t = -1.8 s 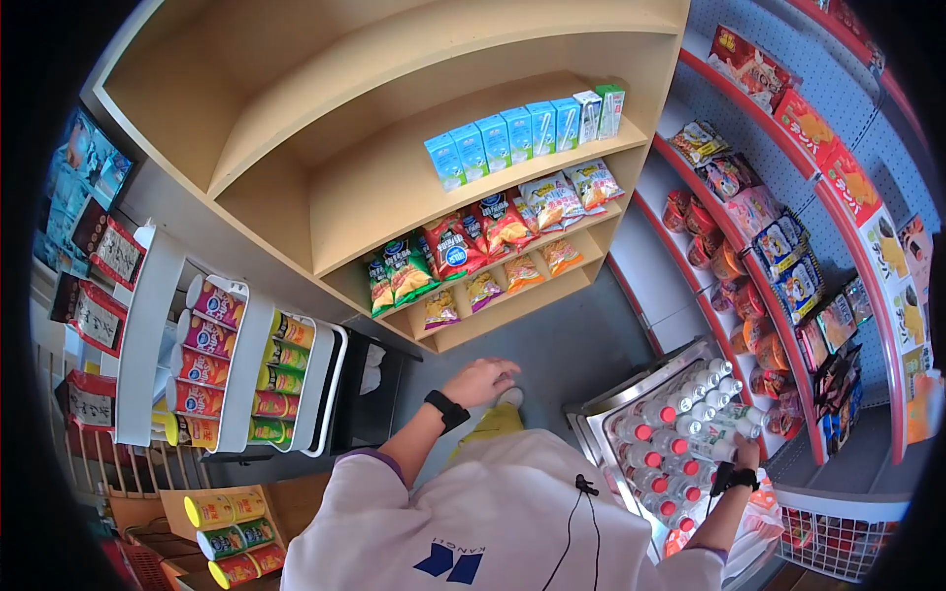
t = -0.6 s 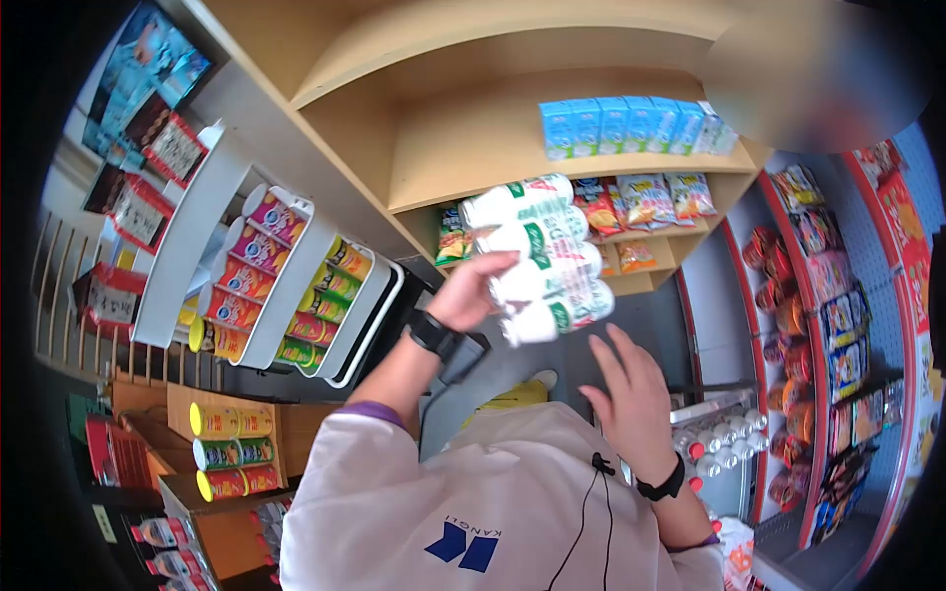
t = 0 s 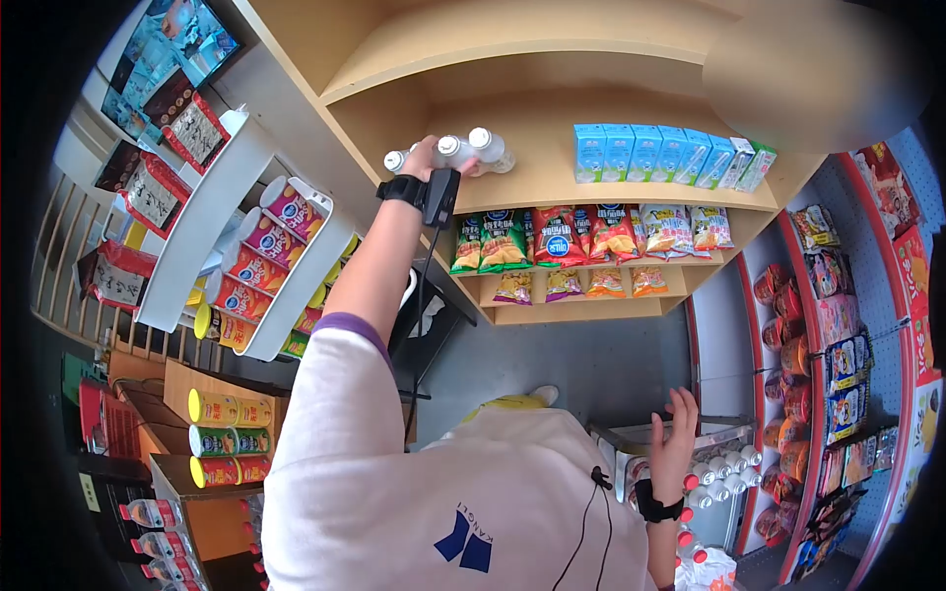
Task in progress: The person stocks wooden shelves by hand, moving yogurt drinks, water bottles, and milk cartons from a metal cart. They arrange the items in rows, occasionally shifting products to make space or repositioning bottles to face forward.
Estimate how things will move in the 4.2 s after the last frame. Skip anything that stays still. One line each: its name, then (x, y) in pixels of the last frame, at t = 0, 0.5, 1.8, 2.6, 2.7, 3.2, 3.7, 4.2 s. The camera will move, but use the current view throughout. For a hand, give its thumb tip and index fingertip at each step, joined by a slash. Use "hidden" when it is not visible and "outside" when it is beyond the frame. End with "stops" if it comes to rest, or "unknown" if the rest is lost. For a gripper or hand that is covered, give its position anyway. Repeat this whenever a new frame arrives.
row of blue milk cartons: (658, 154) (658, 154) (658, 154) (658, 154) (668, 155) (672, 155) (686, 154) (697, 157)
left hand: (434, 136)/(460, 151) (449, 120)/(456, 143) (440, 155)/(454, 137) (611, 152)/(609, 100) (611, 157)/(609, 111) (621, 150)/(615, 124) (638, 150)/(631, 124) (649, 152)/(645, 126)
right hand: (660, 419)/(675, 390) (674, 420)/(690, 396) (681, 441)/(697, 419) (681, 443)/(701, 423) (682, 451)/(702, 432) (676, 471)/(697, 455) (676, 459)/(697, 443) (670, 468)/(693, 453)

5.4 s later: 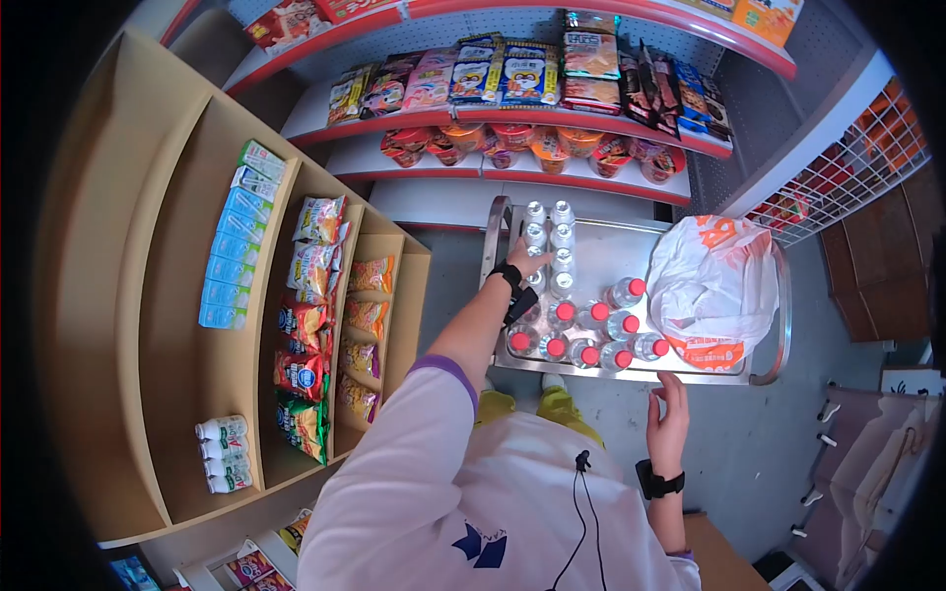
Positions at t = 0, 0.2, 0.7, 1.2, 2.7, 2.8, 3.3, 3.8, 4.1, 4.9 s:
four-pack of white yogurt drinks: (534, 245) (526, 243) (412, 244) (325, 422) (210, 387) (208, 380) (214, 375) stops
left hand: (551, 256)/(528, 238) (526, 246)/(525, 236) (387, 266)/(395, 245) (308, 435)/(320, 418) (208, 401)/(197, 391) (205, 395)/(195, 385) (211, 387)/(200, 374) (214, 380)/(201, 367) (206, 373)/(181, 354) (454, 392)/(450, 375)
right hand: (656, 397)/(661, 375) (673, 403)/(679, 381) (617, 351)/(613, 327) (402, 375)/(392, 358) (426, 359)/(423, 366) (428, 355)/(425, 362) (442, 345)/(439, 353) (445, 346)/(442, 352) (458, 345)/(455, 350) (605, 337)/(601, 335)

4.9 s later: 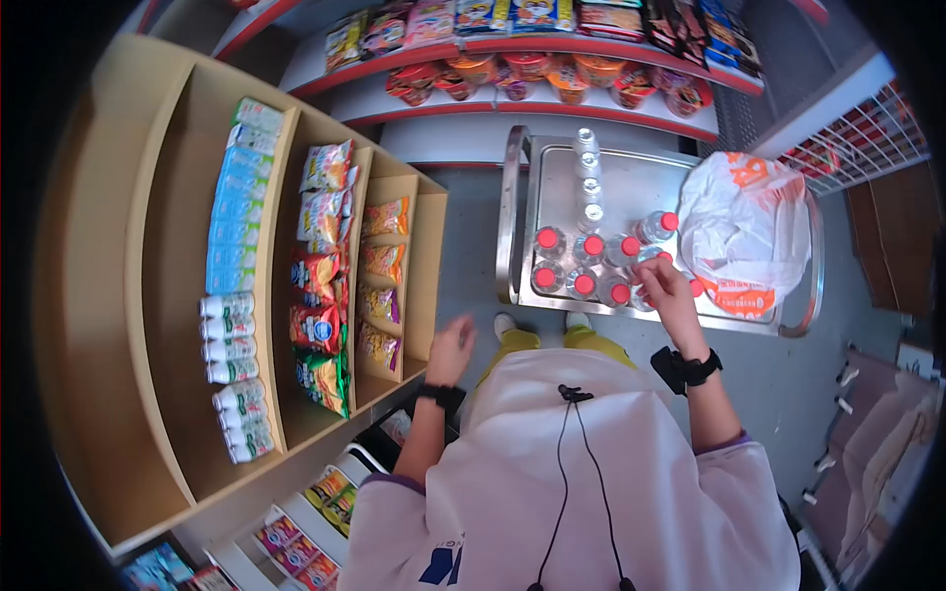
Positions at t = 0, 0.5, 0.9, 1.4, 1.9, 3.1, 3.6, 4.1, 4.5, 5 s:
red-capped water bottle: (548, 242) (543, 243) (540, 243) (183, 362) (142, 491) (151, 476) (139, 478) (140, 469) stops
left hand: (476, 335)/(471, 317) (559, 251)/(554, 230) (551, 242)/(540, 224) (168, 357)/(158, 336) (123, 496)/(115, 494) (154, 453)/(151, 466) (151, 446)/(141, 449) (150, 460)/(151, 467) stops
right hand: (639, 275)/(634, 272) (612, 323)/(602, 296) (604, 309)/(595, 289) (597, 320)/(580, 290) (598, 298)/(594, 283) (597, 302)/(601, 286) (605, 298)/(603, 288) (598, 293)/(602, 282) (610, 281)/(616, 276) (582, 301)/(587, 283)

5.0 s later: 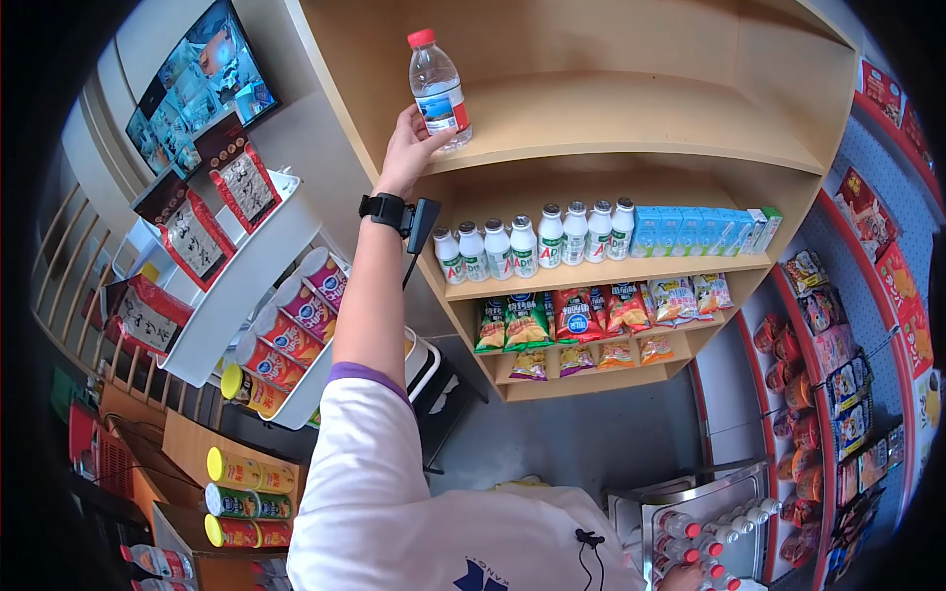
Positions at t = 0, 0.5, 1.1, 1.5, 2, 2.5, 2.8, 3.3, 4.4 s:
left hand: (457, 126)/(425, 104) (460, 128)/(427, 106) (457, 135)/(433, 110) (457, 134)/(431, 103) (462, 137)/(442, 115) (453, 141)/(438, 114) (460, 141)/(433, 116) (458, 139)/(430, 117) (499, 244)/(480, 219)
right hand: (687, 561)/(697, 558) (686, 563)/(697, 561) (686, 562)/(696, 561) (684, 564)/(695, 561) (683, 565)/(690, 564) (684, 564)/(692, 563) (685, 564)/(694, 562) (682, 568)/(690, 565) (677, 579)/(696, 566)

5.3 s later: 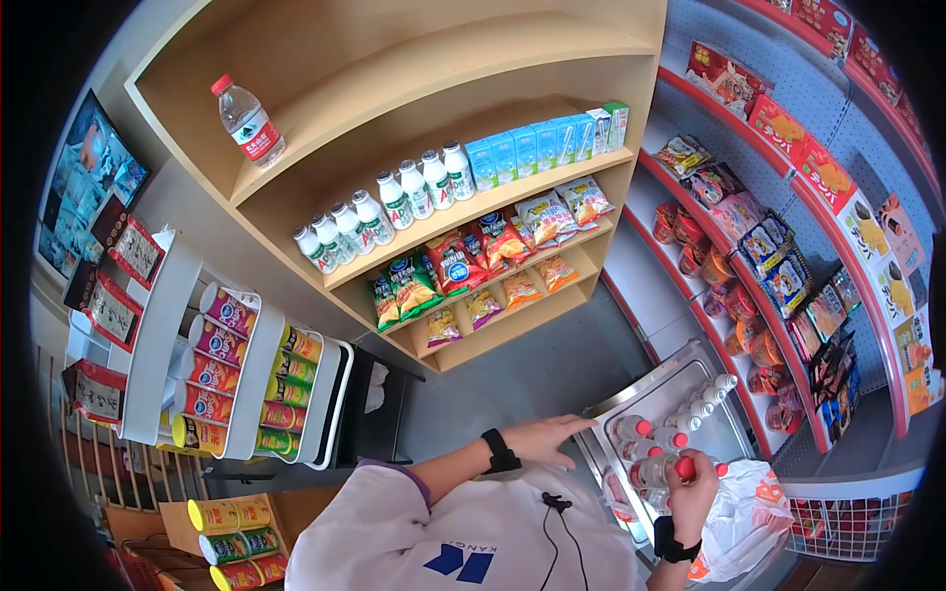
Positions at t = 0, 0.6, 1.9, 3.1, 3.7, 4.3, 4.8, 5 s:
red-capped water bottle: (661, 471) (556, 380) (307, 79) (289, 90) stops
red-capped water bottle: hidden hidden hidden hidden (643, 426) (633, 425) (617, 370) (532, 211)
red-capped water bottle: hidden hidden hidden hidden (655, 449) (639, 445) (643, 399) (564, 250)
left hand: (571, 463)/(596, 423) (554, 415)/(554, 359) (326, 105)/(300, 107) (284, 139)/(251, 123) (285, 141)/(238, 140) (480, 350)/(479, 329) (428, 372)/(431, 356) (413, 356)/(418, 345)
right hand: (671, 473)/(683, 461) (561, 376)/(570, 338) (499, 346)/(498, 296) (583, 390)/(594, 355) (667, 453)/(683, 440) (635, 436)/(644, 422) (631, 380)/(644, 346) (558, 211)/(569, 151)

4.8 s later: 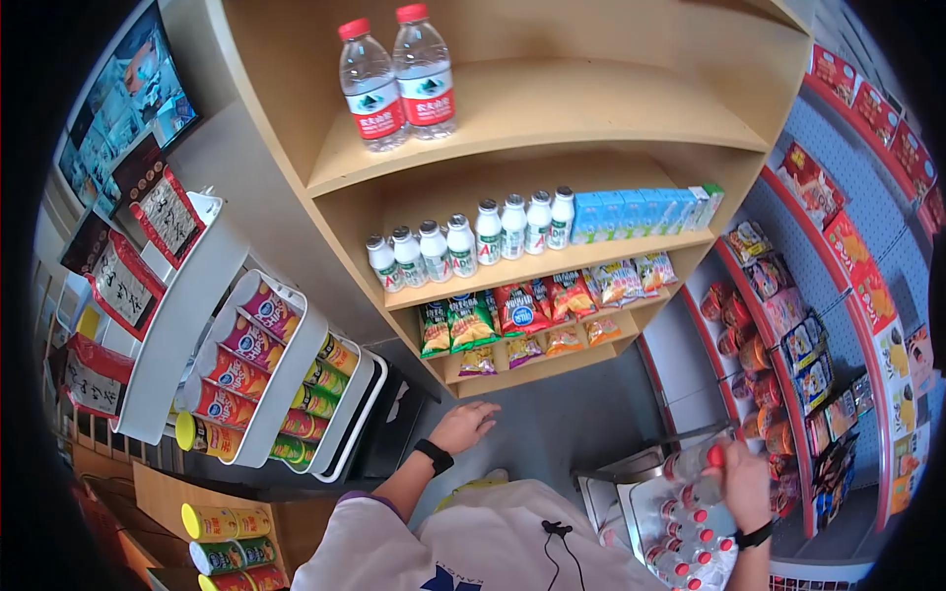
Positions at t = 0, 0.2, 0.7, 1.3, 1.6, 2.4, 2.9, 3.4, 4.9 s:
red-capped water bottle: (692, 462) (704, 333) (531, 41) (494, 54) (495, 53) (494, 55) (490, 61) (493, 62) (483, 63)
red-capped water bottle: (705, 489) (722, 377) (591, 62) (549, 58) (549, 57) (557, 61) stops
left hand: (492, 425)/(497, 409) (480, 407)/(486, 396) (427, 413)/(429, 402) (421, 447)/(419, 437) (426, 456)/(422, 446) (425, 461)/(420, 451) stops
right hand: (703, 474)/(722, 446) (736, 347)/(758, 293) (541, 1)/outside (491, 13)/(496, 1) (493, 15)/outside (498, 5)/outside (461, 13)/(489, 2) (470, 14)/(476, 4) (478, 19)/(463, 7)

